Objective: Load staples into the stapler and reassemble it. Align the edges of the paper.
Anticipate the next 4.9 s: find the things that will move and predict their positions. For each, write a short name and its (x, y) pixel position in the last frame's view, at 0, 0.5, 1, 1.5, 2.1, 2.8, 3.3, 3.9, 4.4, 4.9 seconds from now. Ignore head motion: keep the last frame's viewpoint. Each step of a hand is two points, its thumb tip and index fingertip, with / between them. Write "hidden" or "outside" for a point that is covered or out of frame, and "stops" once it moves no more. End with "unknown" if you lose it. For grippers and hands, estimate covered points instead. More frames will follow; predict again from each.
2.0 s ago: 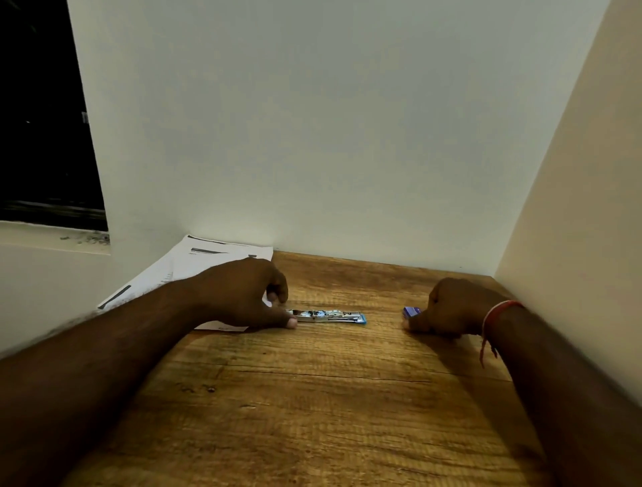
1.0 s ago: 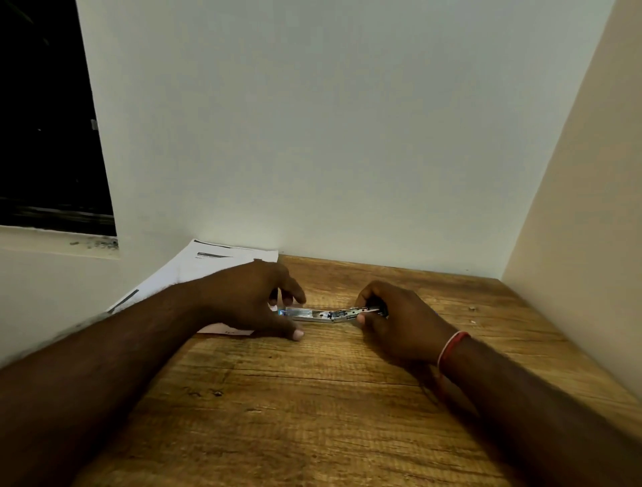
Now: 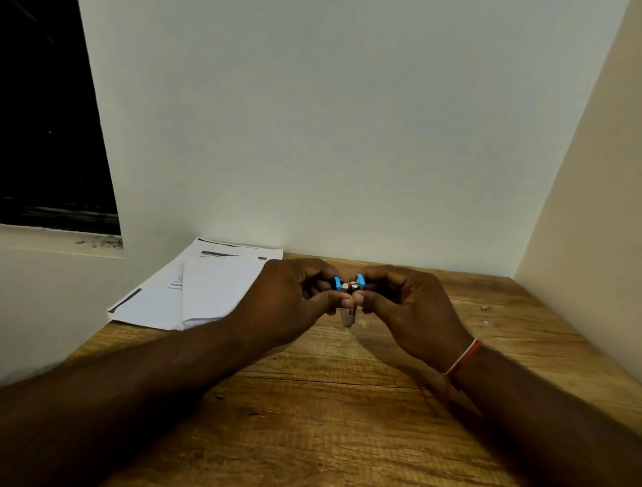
small blue and metal stapler: (349, 296) (346, 297) (358, 297) (381, 305) (389, 302) stops
folded white paper: (223, 286) (223, 286) (223, 286) (234, 290) (314, 250) (339, 261) (338, 269) (338, 365) (337, 359) (331, 357)
left hand: (348, 301)/(343, 287) (347, 306)/(344, 295) (303, 243)/(274, 238) (228, 294)/(186, 286) (283, 232)/(281, 238) (321, 250)/(312, 231) (322, 257)/(319, 248) (350, 338)/(343, 331) (349, 354)/(346, 315) (283, 362)/(281, 334)
right hand: (358, 297)/(355, 281) (353, 299)/(347, 282) (365, 308)/(357, 295) (388, 310)/(384, 300) (377, 267)/(375, 260) (376, 268)/(368, 278) (379, 266)/(381, 283) (355, 341)/(366, 302) (359, 366)/(352, 313) (358, 379)/(352, 321)

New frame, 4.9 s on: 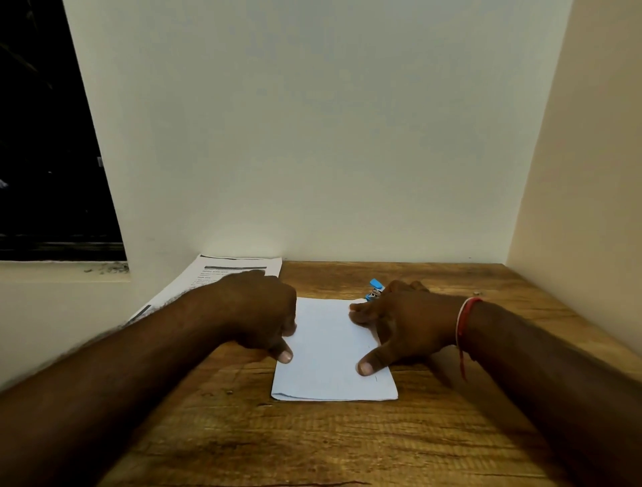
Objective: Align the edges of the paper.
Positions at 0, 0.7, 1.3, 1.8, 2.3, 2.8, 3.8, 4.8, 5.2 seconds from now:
folded white paper: (332, 348) (334, 349) (332, 350) (333, 349) (341, 351) (327, 348) (329, 352) (337, 261) (330, 254)
left hand: (288, 359)/(284, 334) (287, 404)/(269, 345) (274, 372)/(294, 289) (291, 403)/(284, 345) (326, 414)/(306, 392) (291, 371)/(297, 308) (315, 307)/(306, 264) (292, 251)/(287, 256) (287, 256)/(287, 266)
right hand: (360, 368)/(352, 316) (368, 379)/(354, 311) (369, 378)/(353, 311) (364, 376)/(354, 312) (362, 359)/(356, 309) (363, 373)/(351, 312) (343, 347)/(359, 299) (377, 255)/(374, 255) (380, 257)/(378, 256)

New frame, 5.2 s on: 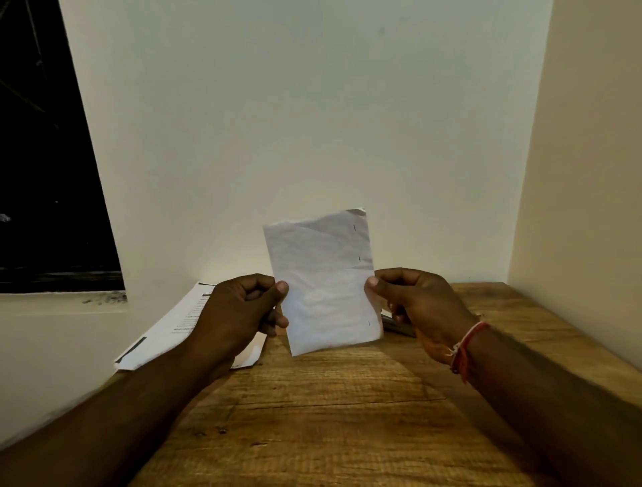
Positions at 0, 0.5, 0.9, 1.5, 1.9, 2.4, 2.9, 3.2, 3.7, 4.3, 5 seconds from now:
folded white paper: (324, 282) (326, 252) (322, 256) (330, 309) (313, 339) (300, 353) (299, 364) (296, 368) (294, 354) (293, 359) (300, 328)
left hand: (281, 286)/(282, 296) (282, 279)/(287, 287) (282, 272)/(293, 287) (308, 301)/(302, 294) (315, 286)/(303, 286) (309, 285)/(309, 291) (319, 295)/(321, 300) (320, 300)/(333, 300) (326, 293)/(312, 295) (323, 301)/(315, 301) (318, 283)/(307, 287)
right hand: (374, 284)/(372, 283) (372, 279)/(369, 286) (366, 293)/(374, 300) (351, 283)/(349, 264) (345, 292)/(339, 282) (347, 302)/(332, 284) (344, 308)/(329, 289) (341, 311)/(325, 294) (345, 304)/(327, 287) (347, 308)/(332, 292) (345, 296)/(340, 296)

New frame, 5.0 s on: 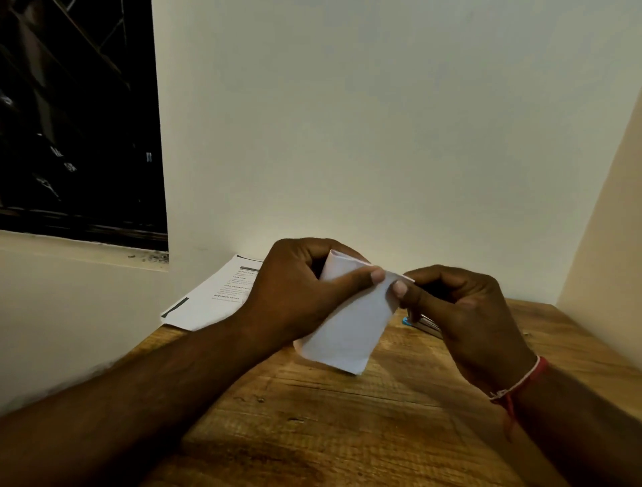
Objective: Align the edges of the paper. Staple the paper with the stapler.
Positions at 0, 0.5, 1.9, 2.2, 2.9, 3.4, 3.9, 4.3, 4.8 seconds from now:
small blue and metal stapler: (423, 324) (423, 324) (423, 324) (423, 324) (433, 308) (414, 330) (400, 333) (406, 324) (402, 318)
folded white paper: (351, 314) (363, 308) (391, 321) (385, 331) (347, 301) (342, 285) (351, 292) (349, 290) (356, 301)
left hand: (377, 272)/(364, 274) (345, 250)/(347, 248) (369, 298)/(367, 278) (367, 320)/(377, 292) (342, 296)/(341, 268) (339, 287)/(333, 251) (348, 296)/(344, 257) (348, 297)/(345, 256) (362, 316)/(355, 264)
right hand: (402, 290)/(396, 289) (411, 279)/(410, 281) (424, 271)/(423, 278) (438, 264)/(418, 268) (419, 314)/(414, 296) (396, 298)/(375, 316) (384, 313)/(368, 325) (398, 307)/(381, 309) (396, 307)/(384, 313)

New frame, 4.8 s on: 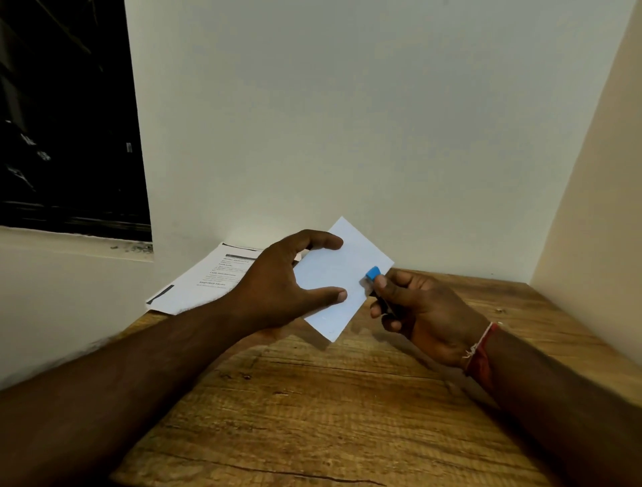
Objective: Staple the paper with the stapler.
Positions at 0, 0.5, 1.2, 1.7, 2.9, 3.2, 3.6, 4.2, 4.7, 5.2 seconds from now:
small blue and metal stapler: (380, 288) (394, 275) (395, 267) (388, 266) (392, 314) stops
folded white paper: (339, 278) (341, 274) (346, 270) (338, 271) (360, 262) (361, 268) (362, 271) (360, 292) (354, 275) (357, 288)
left hand: (345, 293)/(337, 243) (342, 292)/(343, 242) (342, 289)/(344, 235) (334, 270)/(335, 241) (351, 257)/(354, 251) (341, 247)/(352, 249) (335, 247)/(350, 252) (349, 256)/(355, 257) (371, 289)/(364, 251) (359, 272)/(353, 241)
right hand: (377, 283)/(367, 290) (393, 277)/(380, 264) (398, 272)/(386, 259) (389, 271)/(380, 260) (360, 271)/(360, 242) (359, 272)/(363, 242) (361, 274)/(362, 245) (375, 257)/(367, 258) (378, 256)/(369, 256) (365, 263)/(365, 261)

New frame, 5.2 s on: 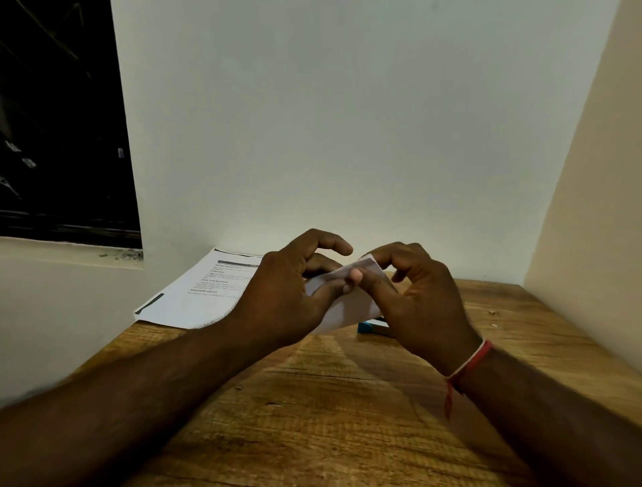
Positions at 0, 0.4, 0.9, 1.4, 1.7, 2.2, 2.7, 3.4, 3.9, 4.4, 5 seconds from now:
small blue and metal stapler: (376, 327) (376, 327) (376, 327) (376, 327) (376, 327) (382, 298) (379, 296) (376, 296) (379, 293) (373, 323) (375, 329)
folded white paper: (348, 296) (350, 294) (339, 262) (335, 272) (329, 256) (325, 248) (340, 250) (347, 252) (347, 253) (317, 238) (344, 268)
left hand: (350, 280)/(344, 249) (347, 288)/(342, 277) (333, 289)/(333, 268) (322, 285)/(316, 268) (309, 273)/(303, 258) (307, 267)/(303, 252) (318, 269)/(313, 253) (323, 270)/(316, 256) (323, 274)/(315, 253) (306, 256)/(281, 229) (344, 271)/(332, 250)
right hand: (356, 271)/(355, 270) (379, 256)/(368, 264) (367, 276)/(367, 281) (380, 280)/(376, 283) (375, 285)/(377, 288) (378, 277)/(366, 278) (373, 283)/(363, 273) (374, 282)/(365, 275) (371, 276)/(365, 273) (355, 331)/(363, 311) (369, 269)/(358, 270)

